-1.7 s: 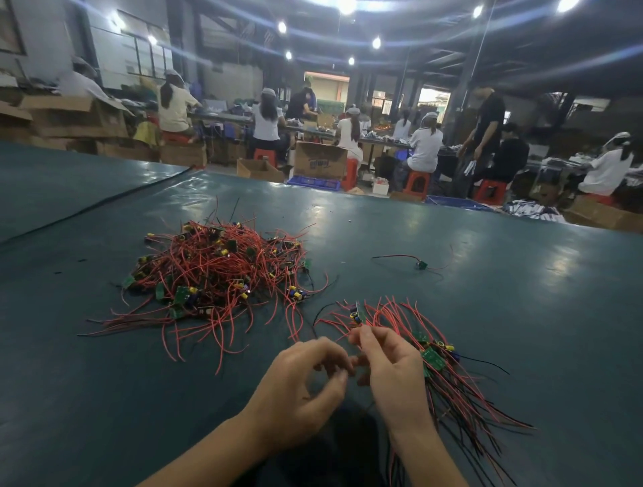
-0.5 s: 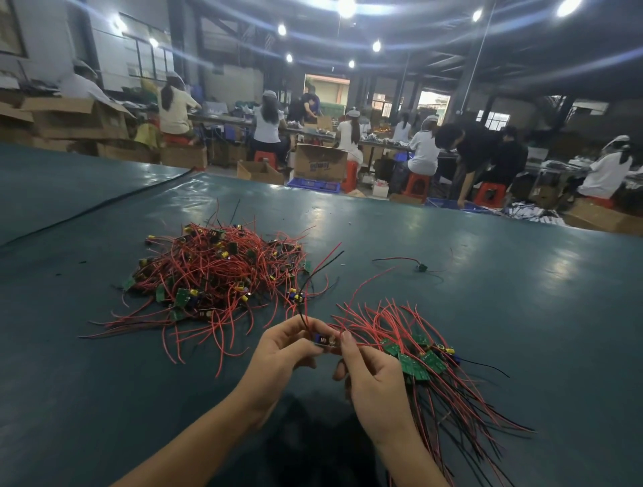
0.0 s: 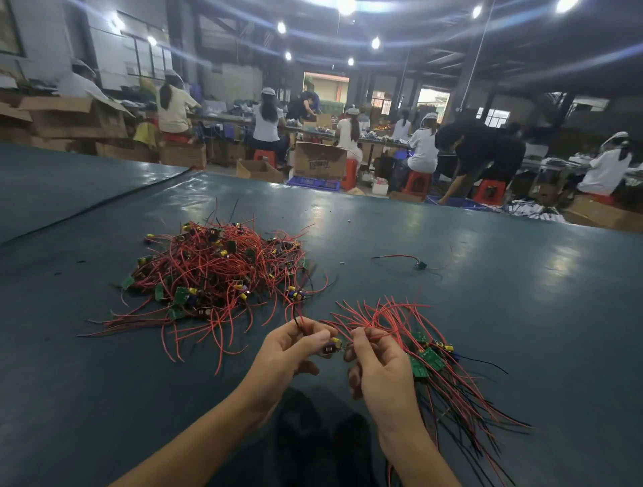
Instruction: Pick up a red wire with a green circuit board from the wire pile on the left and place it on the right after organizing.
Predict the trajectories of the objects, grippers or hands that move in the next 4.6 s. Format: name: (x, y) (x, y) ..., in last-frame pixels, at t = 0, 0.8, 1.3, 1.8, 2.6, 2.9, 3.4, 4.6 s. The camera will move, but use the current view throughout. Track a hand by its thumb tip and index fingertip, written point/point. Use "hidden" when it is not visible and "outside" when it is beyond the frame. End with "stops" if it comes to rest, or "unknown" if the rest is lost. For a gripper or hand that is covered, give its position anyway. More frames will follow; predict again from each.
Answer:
green circuit board with red and black wires: (331, 345) (331, 346) (339, 355) (332, 345) (315, 349) (336, 412) (344, 345) (326, 333)
left hand: (336, 339)/(331, 341) (348, 345)/(338, 344) (349, 349)/(333, 380) (344, 341)/(333, 372) (337, 342)/(309, 366) (347, 400)/(366, 406) (348, 372)/(344, 379) (325, 330)/(333, 352)
right hand: (353, 329)/(349, 342) (344, 332)/(331, 357) (388, 324)/(371, 331) (336, 331)/(316, 363) (409, 313)/(387, 324) (307, 362)/(304, 361) (362, 324)/(351, 347) (374, 320)/(359, 330)

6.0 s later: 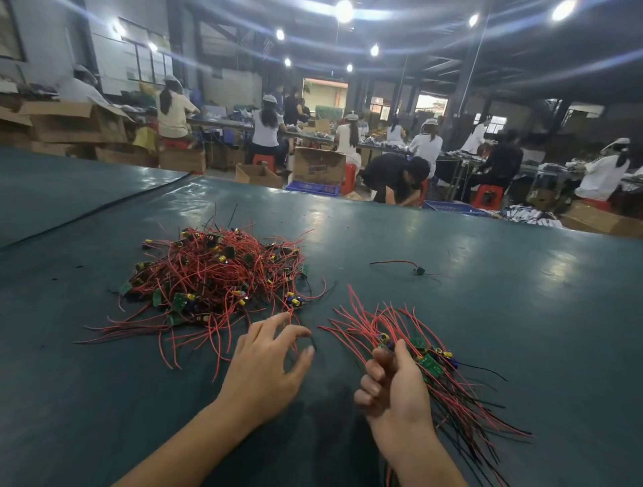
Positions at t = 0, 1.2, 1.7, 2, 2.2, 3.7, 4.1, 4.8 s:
green circuit board with red and black wires: (292, 300) (374, 333) (327, 336) (315, 334) (323, 347) (306, 355) (324, 360) (328, 371)
left hand: (313, 344)/(311, 330) (322, 338)/(336, 364) (307, 325)/(319, 334) (292, 325)/(300, 333) (308, 332)/(316, 344) (321, 335)/(312, 379) (334, 351)/(348, 369) (332, 352)/(323, 400)
right hand: (397, 334)/(372, 354) (367, 331)/(339, 345) (339, 344)/(325, 352) (362, 346)/(334, 338) (350, 344)/(339, 331) (397, 317)/(379, 334) (331, 343)/(315, 353) (403, 326)/(389, 328)

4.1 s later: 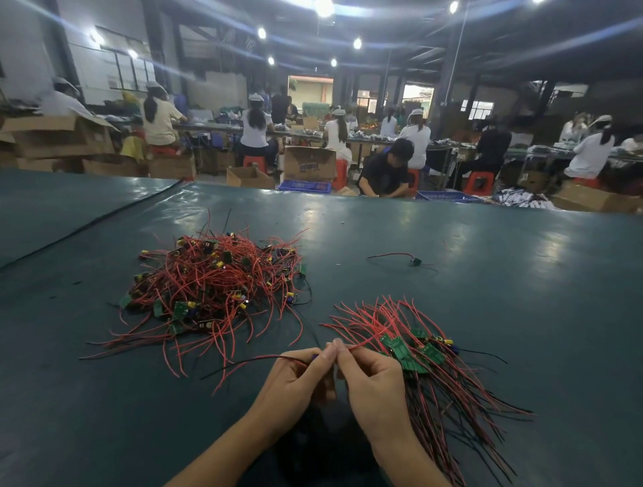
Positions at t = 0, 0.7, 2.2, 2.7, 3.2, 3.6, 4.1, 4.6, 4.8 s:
green circuit board with red and black wires: (328, 356) (332, 367) (332, 353) (334, 343) (319, 337) (331, 344) (325, 344) (319, 341) (318, 335)
left hand: (337, 347)/(351, 364) (334, 349)/(329, 396) (324, 338)/(322, 374) (350, 348)/(342, 363) (306, 312)/(320, 350) (321, 323)/(322, 365) (315, 326)/(326, 357) (303, 322)/(304, 369) (299, 319)/(299, 365)
right hand: (333, 340)/(318, 350) (402, 317)/(388, 321) (337, 337)/(327, 349) (344, 328)/(335, 342) (336, 332)/(326, 342) (348, 336)/(336, 350) (340, 340)/(326, 359) (353, 333)/(340, 347) (382, 325)/(371, 329)

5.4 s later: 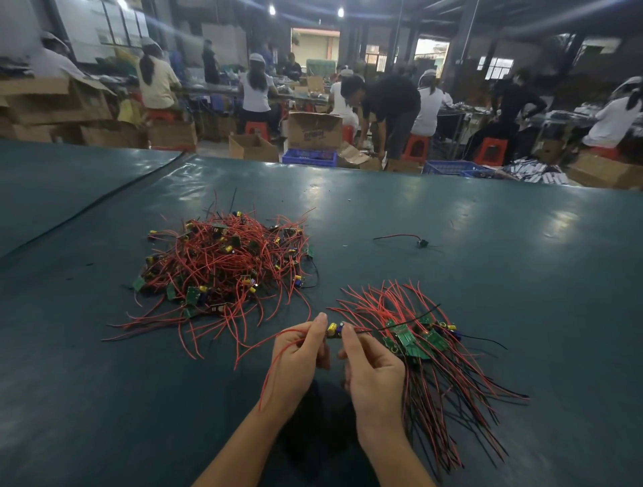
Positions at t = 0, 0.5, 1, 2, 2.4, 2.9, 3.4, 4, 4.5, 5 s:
green circuit board with red and black wires: (336, 329) (346, 332) (403, 334) (401, 336) (401, 336) (401, 336) (401, 336) hidden hidden hidden
green circuit board with red and black wires: (297, 281) (297, 281) (297, 281) (301, 281) (303, 281) (290, 287) (316, 314) (262, 286) (265, 283) (326, 332)
green circuit board with red and black wires: hidden hidden hidden hidden hidden (327, 318) (321, 333) (315, 352) (311, 353) hidden
left hand: (326, 316)/(326, 359) (329, 313)/(328, 363) (312, 307)/(328, 331) (311, 286)/(300, 275) (309, 282)/(297, 277) (287, 288)/(298, 282) (317, 311)/(327, 311) (256, 290)/(263, 289) (262, 291)/(281, 280) (323, 330)/(329, 337)
right hand: (346, 325)/(333, 346) (405, 314)/(395, 315) (389, 320)/(369, 320) (364, 322)/(345, 324) (359, 322)/(342, 326) (362, 321)/(342, 326) (324, 337)/(317, 331) (298, 351)/(296, 334) (316, 357)/(299, 315) (341, 324)/(325, 338)

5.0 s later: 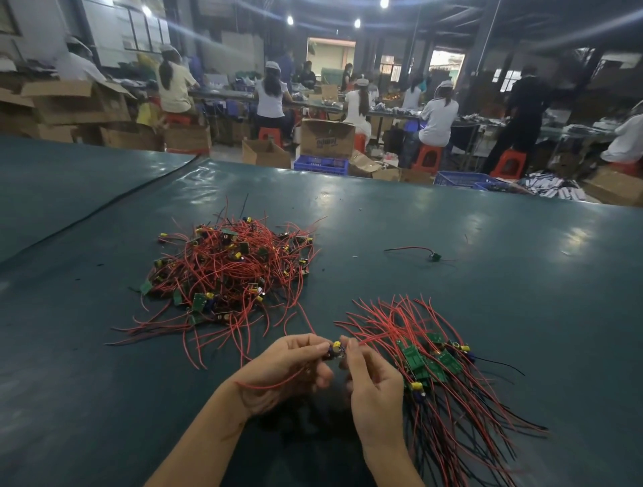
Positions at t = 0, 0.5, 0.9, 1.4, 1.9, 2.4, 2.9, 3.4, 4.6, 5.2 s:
green circuit board with red and black wires: (334, 349) (332, 340) (325, 337) (333, 334) (331, 338) (323, 332) (290, 309) (345, 338) (338, 340) (325, 333)
left hand: (330, 346)/(337, 354) (346, 345)/(344, 362) (323, 318)/(318, 364) (331, 321)/(332, 358) (331, 320)/(325, 367) (324, 324)/(331, 330) (301, 300)/(299, 324) (334, 336)/(339, 361) (347, 331)/(336, 365) (344, 330)/(334, 358)
right hand: (350, 341)/(333, 355) (346, 342)/(334, 345) (377, 330)/(365, 340) (362, 333)/(349, 346) (394, 329)/(386, 333) (409, 326)/(395, 322) (349, 342)/(341, 336) (350, 342)/(334, 341) (343, 341)/(331, 340) (383, 327)/(377, 329)

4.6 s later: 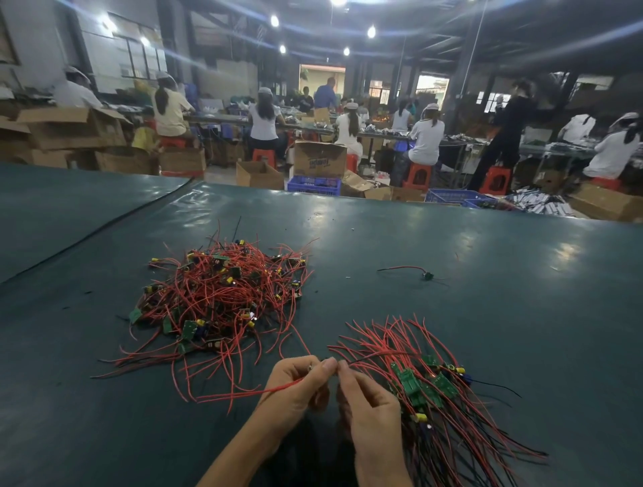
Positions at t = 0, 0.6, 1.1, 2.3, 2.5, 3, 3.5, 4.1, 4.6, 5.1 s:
green circuit board with red and black wires: (330, 367) (317, 360) (338, 367) hidden hidden hidden hidden hidden hidden hidden
green circuit board with red and black wires: hidden hidden hidden (329, 355) (345, 367) (344, 379) (329, 381) (334, 372) (346, 376) (327, 373)
left hand: (339, 357)/(329, 394) (336, 357)/(326, 386) (335, 359)/(338, 383) (315, 364)/(323, 357) (332, 372)/(339, 363) (323, 379)/(335, 370) (314, 372)/(324, 372) (332, 363)/(337, 396) (300, 342)/(308, 364) (344, 360)/(344, 398)
right hand: (335, 369)/(323, 368) (376, 353)/(370, 354) (340, 365)/(328, 375) (378, 354)/(366, 356) (353, 360)/(348, 362) (356, 363)/(332, 365) (332, 374)/(327, 380) (335, 372)/(334, 373) (359, 363)/(354, 371) (342, 370)/(332, 370)

